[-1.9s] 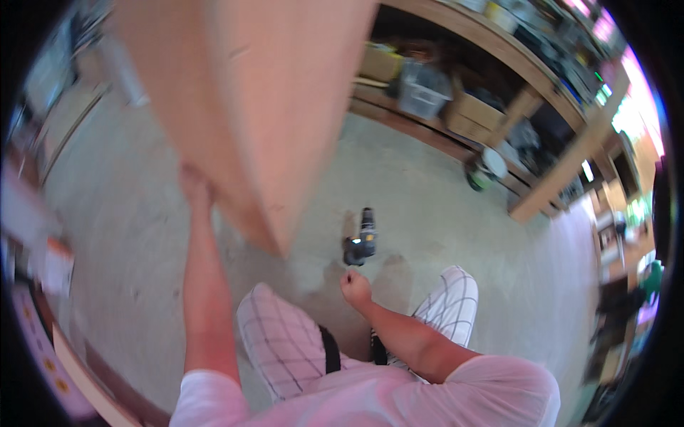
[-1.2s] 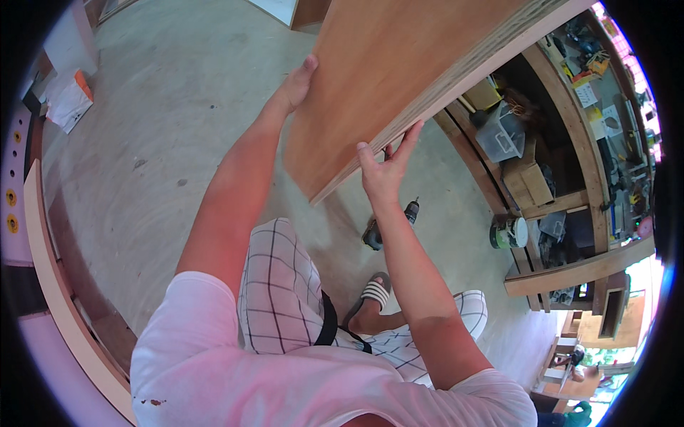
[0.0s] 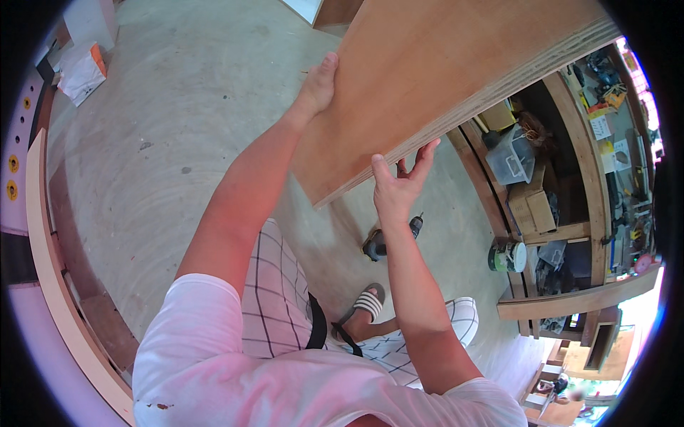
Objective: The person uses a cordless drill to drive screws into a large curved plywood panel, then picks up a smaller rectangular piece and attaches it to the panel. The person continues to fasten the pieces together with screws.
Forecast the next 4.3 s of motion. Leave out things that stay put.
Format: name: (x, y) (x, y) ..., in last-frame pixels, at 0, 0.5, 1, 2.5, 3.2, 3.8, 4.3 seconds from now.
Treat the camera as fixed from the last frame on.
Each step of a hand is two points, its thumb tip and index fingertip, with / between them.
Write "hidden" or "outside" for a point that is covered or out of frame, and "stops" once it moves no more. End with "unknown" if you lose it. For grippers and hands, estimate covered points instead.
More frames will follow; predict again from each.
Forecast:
L-shaped plywood panel assembly: (417, 80) (417, 83) (418, 85) (423, 83) (430, 82) (417, 77) (400, 82)
left hand: (329, 54)/(341, 66) (331, 53)/(338, 73) (332, 53)/(343, 68) (331, 54)/(351, 68) (330, 55)/(354, 67) (313, 49)/(337, 53) (294, 45)/(315, 46)

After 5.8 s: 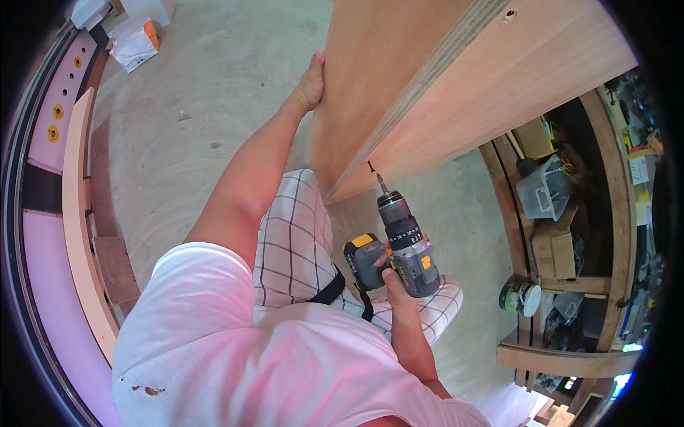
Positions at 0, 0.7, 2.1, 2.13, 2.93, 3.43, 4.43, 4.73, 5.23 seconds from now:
L-shaped plywood panel assembly: (438, 80) (454, 76) (475, 79) (471, 77) (487, 81) (496, 93) (498, 94) (495, 90) (502, 90)
gray and yellow cordless drill: (398, 248) (398, 248) (397, 251) (398, 249) (404, 251) (404, 250) (403, 246) (406, 249) (474, 278)
left hand: (316, 46)/(348, 52) (324, 47)/(353, 53) (327, 54)/(352, 72) (327, 54)/(351, 71) (332, 52)/(353, 71) (338, 57)/(359, 71) (344, 61)/(362, 77) (346, 71)/(362, 90) (347, 70)/(352, 90)
right hand: (382, 271)/(414, 230) (383, 270)/(415, 230) (412, 276)/(398, 248) (410, 276)/(398, 248) (391, 286)/(400, 257) (393, 286)/(400, 253) (396, 277)/(400, 253) (398, 275)/(412, 240) (471, 292)/(489, 266)

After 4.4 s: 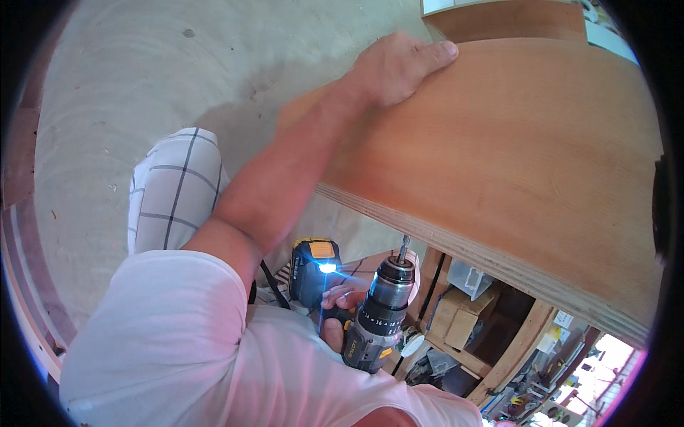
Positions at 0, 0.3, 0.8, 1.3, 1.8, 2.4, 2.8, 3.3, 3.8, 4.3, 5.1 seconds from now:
L-shaped plywood panel assembly: (502, 171) (502, 166) (509, 171) (450, 105) (499, 49) outside (492, 6) (520, 54) (560, 59) (560, 59) (557, 103)
gray and yellow cordless drill: (363, 310) (354, 309) (415, 363) (454, 382) (384, 324) (381, 298) stops
left hand: (451, 49)/(438, 77) (435, 59)/(419, 86) (429, 54)/(406, 76) (382, 37)/(389, 47) (364, 179)/(385, 58) (325, 188)/(335, 131) (315, 163)/(315, 142) (381, 218)/(395, 137) unknown
right hand: (330, 325)/(347, 301) (329, 317)/(361, 285) (397, 365)/(417, 339) (436, 368)/(440, 365) (366, 300)/(365, 303) (365, 278)/(367, 284) (363, 280)/(362, 283) (347, 292)/(352, 297) (377, 311)/(380, 307) (537, 344)/(535, 328) (628, 250)/(624, 226)

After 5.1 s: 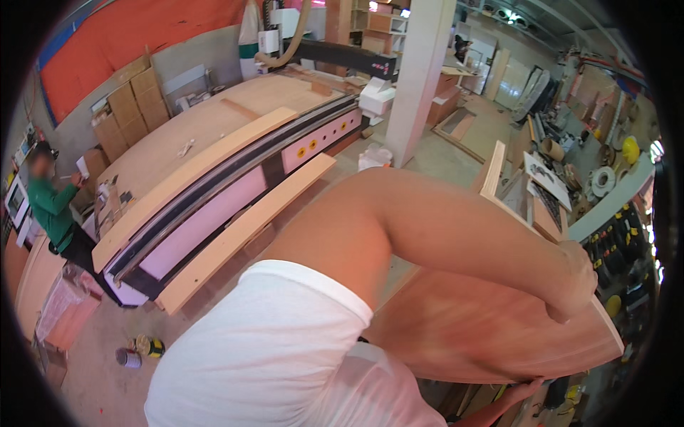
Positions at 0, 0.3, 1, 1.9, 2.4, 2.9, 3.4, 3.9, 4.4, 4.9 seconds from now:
L-shaped plywood panel assembly: (492, 315) (482, 310) (442, 250) (298, 220) (290, 214) (309, 208) (341, 254) (354, 290) (349, 298) (349, 306)
left hand: (558, 308)/(576, 282) (555, 283)/(557, 275) (527, 206)/(512, 176) (309, 61)/(305, 57) (273, 38)/(287, 51) (339, 52)/(342, 63) (417, 103)/(412, 110) (432, 167)/(432, 176) (434, 187)/(429, 199) (428, 218)/(426, 225)
right hand: (543, 379)/(544, 366) (539, 377)/(539, 363) (482, 338)/(485, 335) (384, 350)/(398, 355) (371, 344)/(382, 339) (322, 349)/(332, 344) (275, 374)/(285, 376) (271, 380)/(280, 386) (304, 348)/(312, 352) (327, 332)/(330, 334)

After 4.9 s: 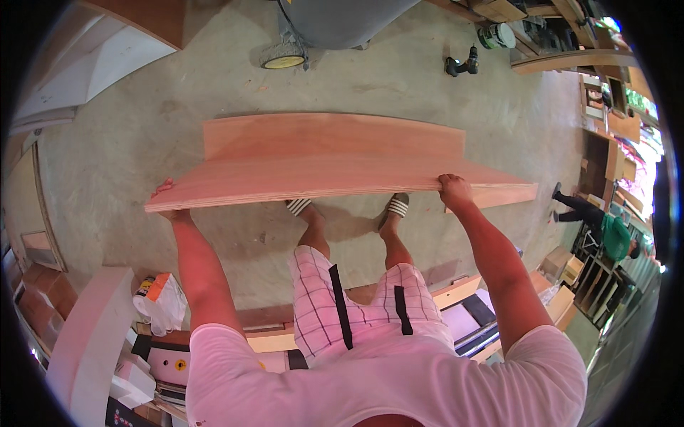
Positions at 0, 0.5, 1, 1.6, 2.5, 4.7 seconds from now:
L-shaped plywood panel assembly: (326, 165) (347, 166) (419, 161) (433, 164) (524, 245) hidden
left hand: (150, 195)/(163, 187) (158, 196)/(171, 182) (375, 215)/(360, 180) (418, 192)/(420, 175) (478, 265)/(466, 247) outside/(298, 320)
right hand: (443, 188)/(440, 181) (432, 189)/(430, 184) (505, 213)/(515, 207) (506, 187)/(498, 181) (632, 266)/(617, 244) unknown

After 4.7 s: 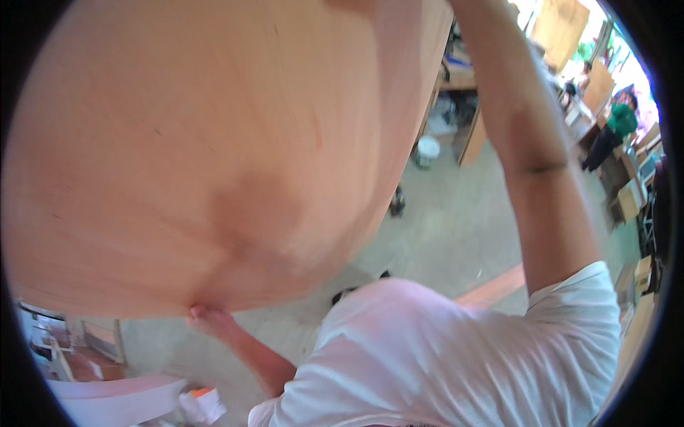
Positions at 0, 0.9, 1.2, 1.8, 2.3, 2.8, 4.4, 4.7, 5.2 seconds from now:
L-shaped plywood panel assembly: (235, 155) (308, 135) (318, 153) (325, 156) (296, 172) (304, 154) (402, 69) (394, 62) (402, 76)
left hand: (194, 313)/(186, 291) (319, 289)/(296, 288) (335, 298)/(312, 296) (336, 292)/(320, 294) (342, 282)/(321, 286) (339, 304)/(311, 306) outside (379, 4)/outside (386, 15)/outside

